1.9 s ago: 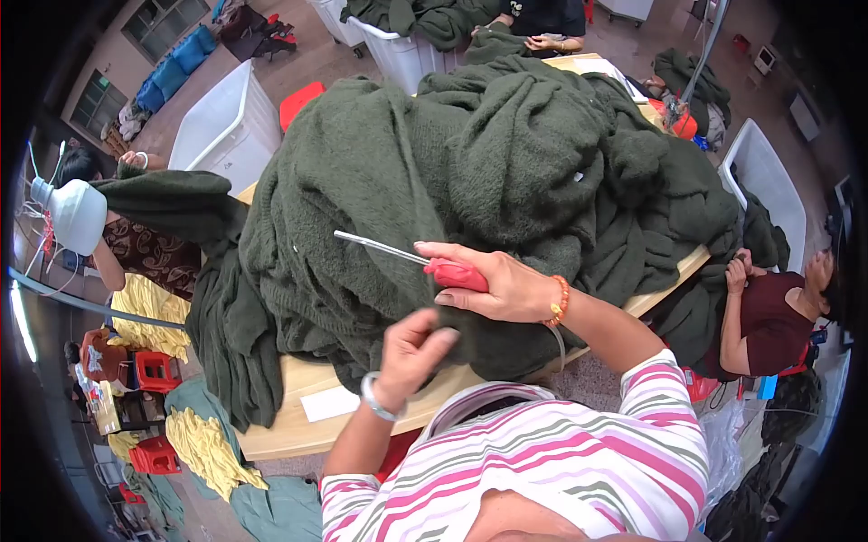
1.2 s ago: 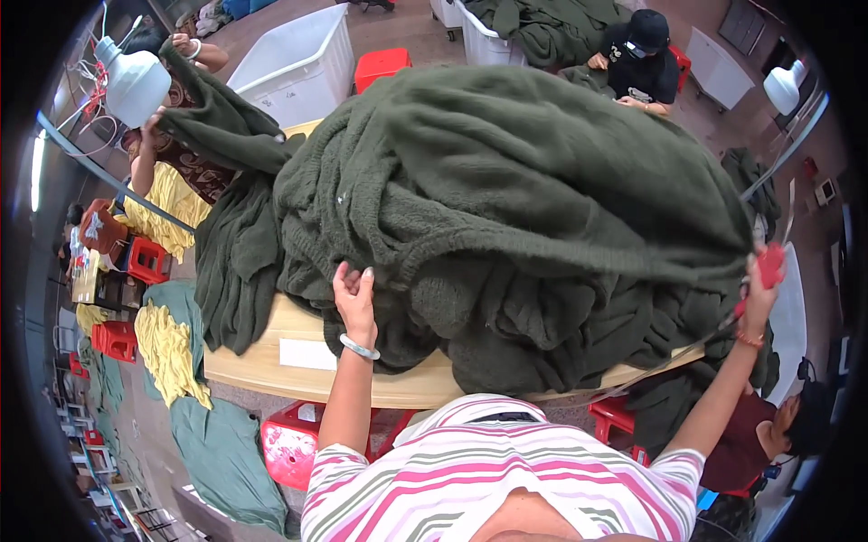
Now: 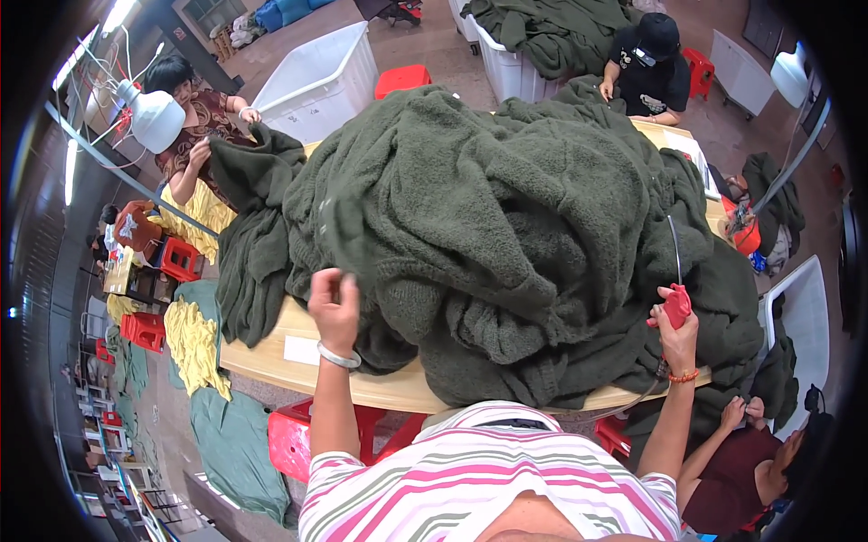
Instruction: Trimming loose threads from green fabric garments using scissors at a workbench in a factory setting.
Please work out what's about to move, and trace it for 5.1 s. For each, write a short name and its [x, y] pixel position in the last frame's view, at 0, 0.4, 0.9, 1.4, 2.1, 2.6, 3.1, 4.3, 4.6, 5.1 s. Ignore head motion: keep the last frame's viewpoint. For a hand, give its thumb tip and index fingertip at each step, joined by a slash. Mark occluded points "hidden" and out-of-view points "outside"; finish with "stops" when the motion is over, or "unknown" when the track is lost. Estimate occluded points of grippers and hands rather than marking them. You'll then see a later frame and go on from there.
red air blow gun with metal nozzle: [677, 306] [630, 312] [532, 334] [435, 295] [443, 288] [461, 308] [443, 317] [448, 346] [455, 352] [447, 369]
green buttoned cardigan: [448, 203] [458, 219] [447, 206] [444, 207] [476, 215] [447, 205] stops
left hand: [355, 281]/[347, 279] [406, 277]/[393, 274] [378, 222]/[375, 214] [382, 232]/[382, 229] [376, 238]/[376, 217] [395, 247]/[396, 230] [378, 257]/[385, 236] [376, 295]/[374, 285] [385, 312]/[365, 287] [379, 310]/[375, 305]
right hand: [658, 305]/[661, 287] [613, 321]/[613, 301] [521, 345]/[524, 321] [438, 311]/[448, 299] [447, 309]/[455, 293] [462, 320]/[470, 308] [446, 331]/[455, 321] [447, 362]/[457, 352] [455, 362]/[459, 345] [452, 378]/[459, 370]

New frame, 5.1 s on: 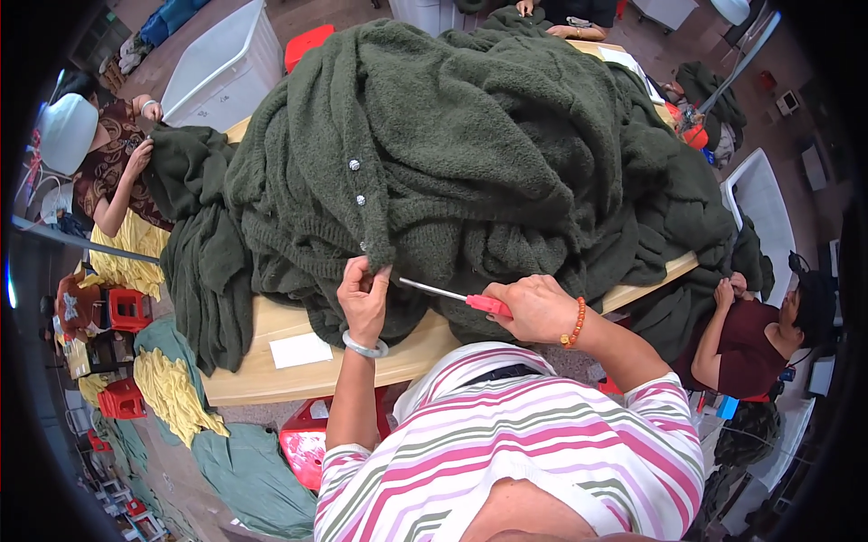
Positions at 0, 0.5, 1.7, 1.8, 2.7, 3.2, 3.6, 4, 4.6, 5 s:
red air blow gun with metal nozzle: [488, 306] hidden [684, 237] [675, 238] [626, 186] [627, 82] [551, 133] [629, 43] [605, 103] [632, 175]
green buttoned cardigan: [420, 142] [461, 180] [683, 197] stops
bundle of green cardigans: hidden [589, 90] [589, 90] [660, 120] [640, 125] [587, 26] [482, 111] [483, 130] [523, 108] [523, 108]
left hand: [389, 267]/[383, 262] [495, 427]/[513, 416] [631, 186]/[635, 139] [616, 165]/[611, 127] [598, 119]/[586, 108] outside [315, 198]/[320, 191] [337, 223]/[342, 199] [395, 213]/[370, 180] [525, 189]/[524, 150]
right hand: [499, 314]/[500, 304] [509, 192]/[481, 185] [678, 236]/[691, 225] [669, 238]/[680, 225] [625, 175]/[621, 177] [623, 87]/[621, 100] [539, 141]/[538, 128] [630, 58]/[633, 46] [603, 118]/[600, 88] [628, 185]/[625, 153]

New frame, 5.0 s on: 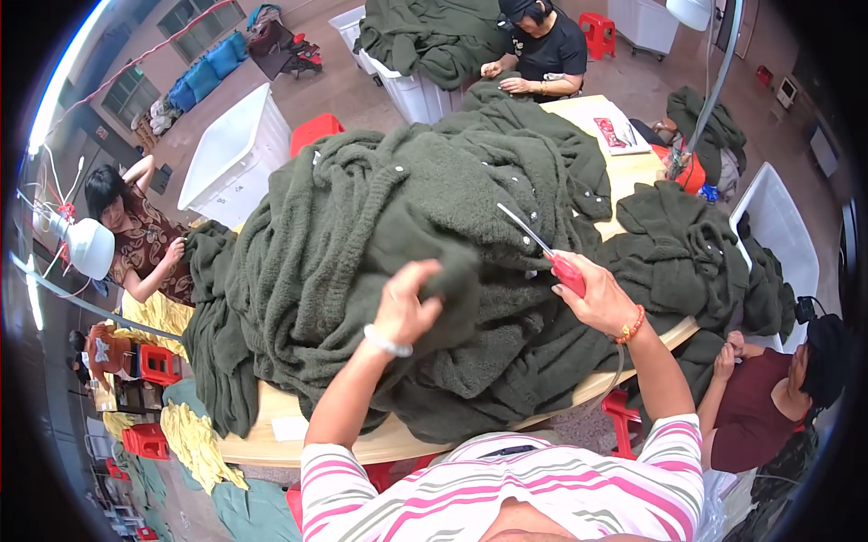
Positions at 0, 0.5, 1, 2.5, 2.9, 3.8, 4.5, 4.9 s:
red air blow gun with metal nozzle: [567, 274] [553, 284] [545, 297] [483, 356] [457, 367] [430, 374] [433, 375] [452, 355]
green buttoned cardigan: [400, 278] [365, 260] [327, 311] [343, 295] [351, 286] [351, 287] [351, 284] [359, 295]
left hand: [448, 307]/[442, 269] [382, 224]/[361, 197] [356, 423]/[343, 400] [332, 310]/[337, 295] [396, 296]/[326, 278] [349, 301]/[353, 290] [351, 306]/[360, 297] [383, 338]/[364, 318]
right hand: [563, 286]/[557, 250] [549, 296]/[542, 263] [541, 310]/[531, 276] [486, 365]/[466, 335] [465, 373]/[446, 349] [438, 381]/[432, 359] [437, 387]/[433, 365] [440, 366]/[444, 342]

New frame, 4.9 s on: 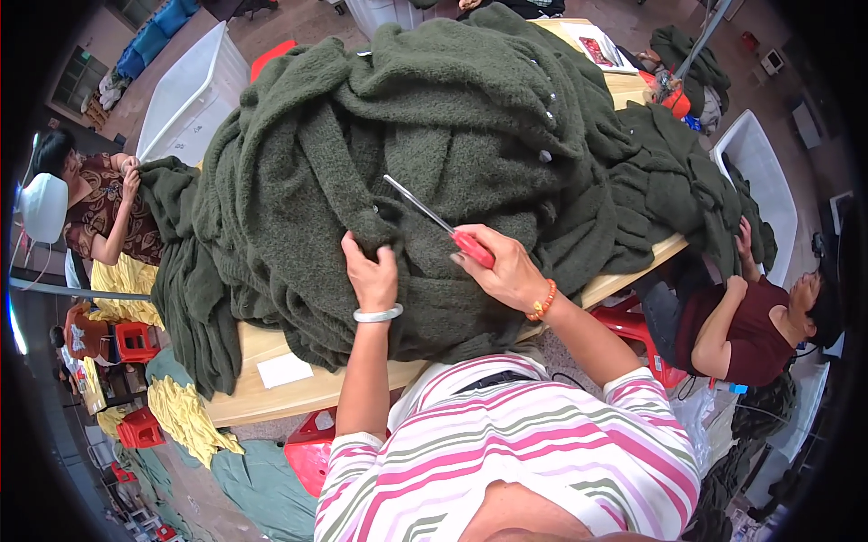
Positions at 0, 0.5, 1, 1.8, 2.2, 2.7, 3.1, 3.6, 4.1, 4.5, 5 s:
red air blow gun with metal nozzle: [472, 248] [461, 264] [486, 286] [491, 308] [516, 289] [505, 320] [503, 299] [501, 277] [448, 242] [459, 249] [496, 200]
green buttoned cardigan: [353, 196] [354, 198] [350, 203] [347, 209] [351, 211] [341, 208] [349, 186] [328, 179] [343, 190] [349, 197] [340, 234]
left hand: [384, 243]/[359, 223] [377, 235]/[353, 225] [377, 238]/[370, 225] [354, 236]/[353, 224] [366, 246]/[358, 231] [368, 249]/[359, 236] [372, 221]/[311, 193] [329, 188]/[327, 178] [352, 208]/[350, 207] [358, 209]/[358, 205] [458, 325]/[461, 309]
right hand: [460, 262]/[461, 234] [473, 281]/[472, 251] [500, 295]/[489, 277] [503, 317]/[492, 297] [524, 293]/[515, 271] [518, 329]/[521, 317] [514, 309]/[506, 291] [509, 288]/[504, 270] [460, 260]/[464, 247] [469, 271]/[475, 258] [479, 219]/[495, 228]

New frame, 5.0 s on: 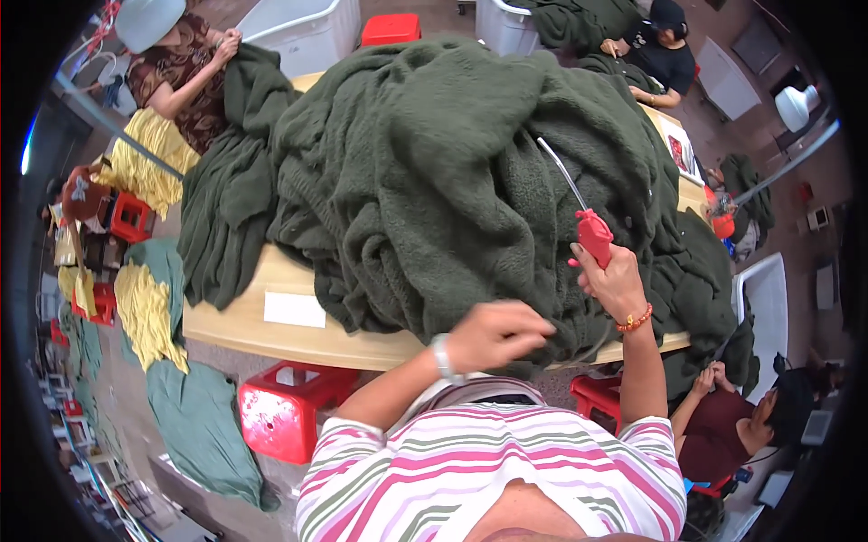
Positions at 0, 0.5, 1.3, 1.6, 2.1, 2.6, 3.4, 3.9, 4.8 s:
red air blow gun with metal nozzle: [594, 237] [413, 158] [727, 201] [682, 217] [665, 243] [670, 268] [727, 227] [689, 271] [618, 299]
green buttoned cardigan: [454, 203] [456, 229] [545, 190] [565, 199] [566, 192] [543, 159] [598, 153] [567, 170] [579, 166]
left hand: [528, 327]/[536, 315] [420, 327]/[416, 324] [476, 301]/[471, 300] [447, 277]/[426, 246] outside [454, 141]/[407, 99] unknown
right hand: [577, 246]/[581, 260] [407, 214]/[441, 179] [708, 205]/[717, 204] [660, 227]/[672, 221] [648, 262]/[654, 246] [646, 284]/[659, 265] [708, 246]/[707, 225] [678, 278]/[678, 276] [626, 309]/[628, 289]

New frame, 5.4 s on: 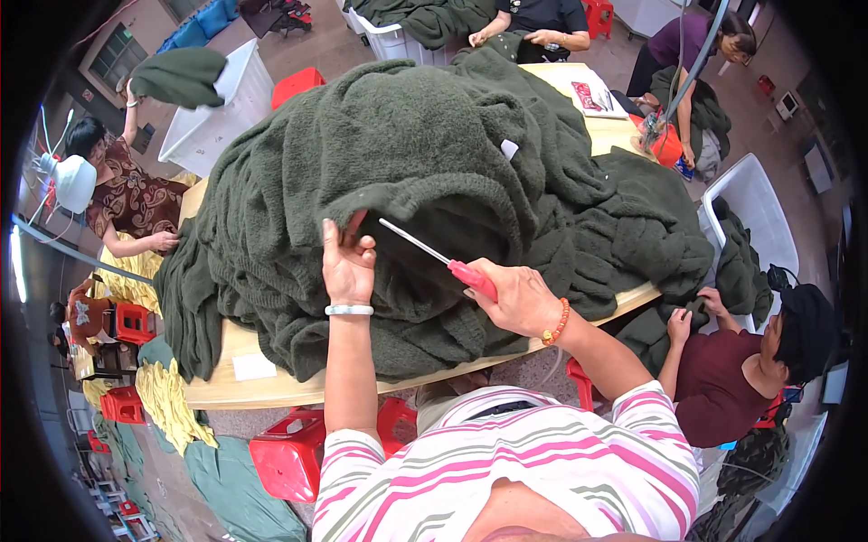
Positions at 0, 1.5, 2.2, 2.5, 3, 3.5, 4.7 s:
red air blow gun with metal nozzle: [472, 279] [511, 292] [418, 300] [510, 271] [599, 305] [584, 274] [427, 258]
green buttoned cardigan: [400, 163] [406, 161] [409, 171] [413, 163] [408, 153] [319, 143] [291, 195]
left hand: [332, 222]/[346, 215] [407, 221]/[409, 221] [328, 235]/[328, 230] [386, 251]/[351, 219] [482, 165]/[485, 157] [94, 208]/[99, 187] [138, 234]/[140, 225]
right hand: [474, 292]/[473, 272] [517, 304]/[520, 288] [439, 312]/[444, 296] [503, 286]/[506, 269] [589, 309]/[594, 295] [573, 280]/[574, 267] [416, 268]/[420, 249]

